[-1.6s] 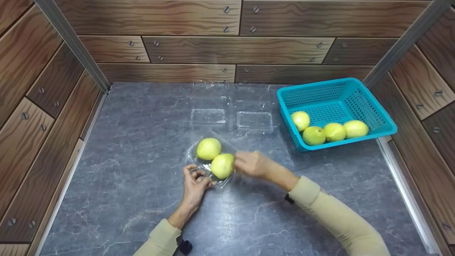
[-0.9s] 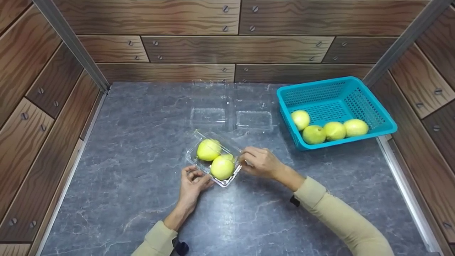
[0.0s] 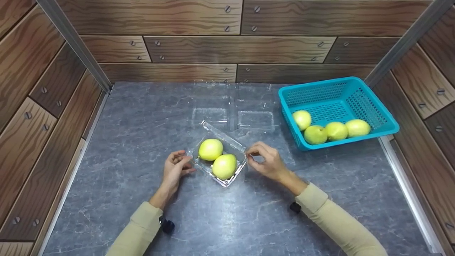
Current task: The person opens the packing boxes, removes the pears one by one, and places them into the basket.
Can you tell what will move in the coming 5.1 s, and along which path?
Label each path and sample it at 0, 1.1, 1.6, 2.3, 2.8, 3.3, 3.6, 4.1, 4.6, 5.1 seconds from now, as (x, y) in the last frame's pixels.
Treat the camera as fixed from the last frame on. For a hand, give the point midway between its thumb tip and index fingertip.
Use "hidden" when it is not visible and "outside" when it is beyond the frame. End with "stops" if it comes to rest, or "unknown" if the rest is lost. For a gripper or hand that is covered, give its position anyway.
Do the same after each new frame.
yellow-green pear: (224, 166) (224, 166) (224, 166) (225, 167) (226, 169) (229, 172) (230, 175) (233, 178) (235, 180) (237, 181)
yellow-green pear: (210, 149) (210, 149) (210, 149) (210, 151) (209, 155) (209, 161) (209, 165) (211, 170) (212, 173) (213, 174)
left hand: (196, 157) (203, 145) (206, 145) (206, 149) (205, 155) (205, 163) (206, 168) (207, 174) (209, 179) (210, 181)
right hand: (254, 157) (257, 154) (257, 153) (257, 149) (258, 146) (258, 143) (257, 142) stops

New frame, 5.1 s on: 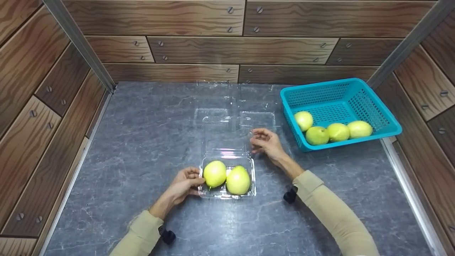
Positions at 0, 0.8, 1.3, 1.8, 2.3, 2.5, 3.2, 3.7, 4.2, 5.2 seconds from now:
right hand: (257, 140) (255, 145) (256, 147) (255, 149) (257, 147) (260, 147) (261, 154) (253, 167) (245, 182) (241, 190)

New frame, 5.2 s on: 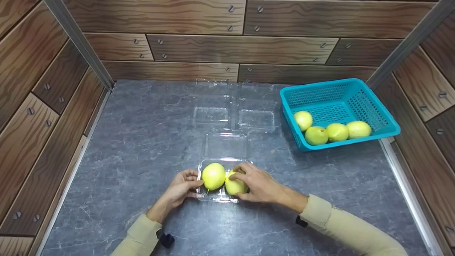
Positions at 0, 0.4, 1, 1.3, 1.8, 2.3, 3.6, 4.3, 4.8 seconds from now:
yellow-green pear: (237, 183) (236, 183) (236, 182) (237, 181) (237, 181) (241, 171) (301, 129) (321, 118) (323, 117)
right hand: (240, 189) (237, 189) (237, 189) (238, 188) (240, 187) (244, 178) (301, 134) (320, 123) (323, 120)

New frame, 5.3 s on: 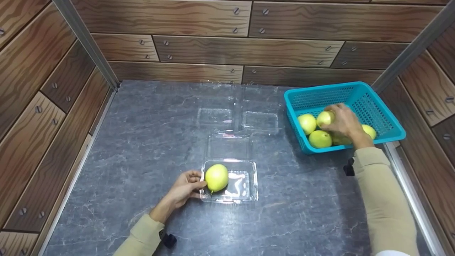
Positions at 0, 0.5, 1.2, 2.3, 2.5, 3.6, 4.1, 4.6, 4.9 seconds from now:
right hand: (326, 122) (324, 122) (323, 120) (301, 121) (290, 128) (244, 171) (233, 181) (225, 184) (222, 185)

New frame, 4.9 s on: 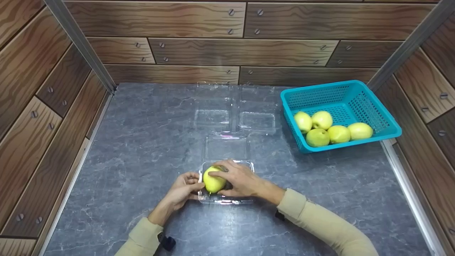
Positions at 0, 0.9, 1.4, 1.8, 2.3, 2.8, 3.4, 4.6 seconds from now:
yellow-green pear: (215, 179) (215, 182) (220, 181) (227, 177) (243, 169) (263, 158) (286, 143) (335, 117)
right hand: (221, 186) (220, 189) (224, 187) (232, 184) (248, 177) (267, 166) (289, 151) (335, 122)

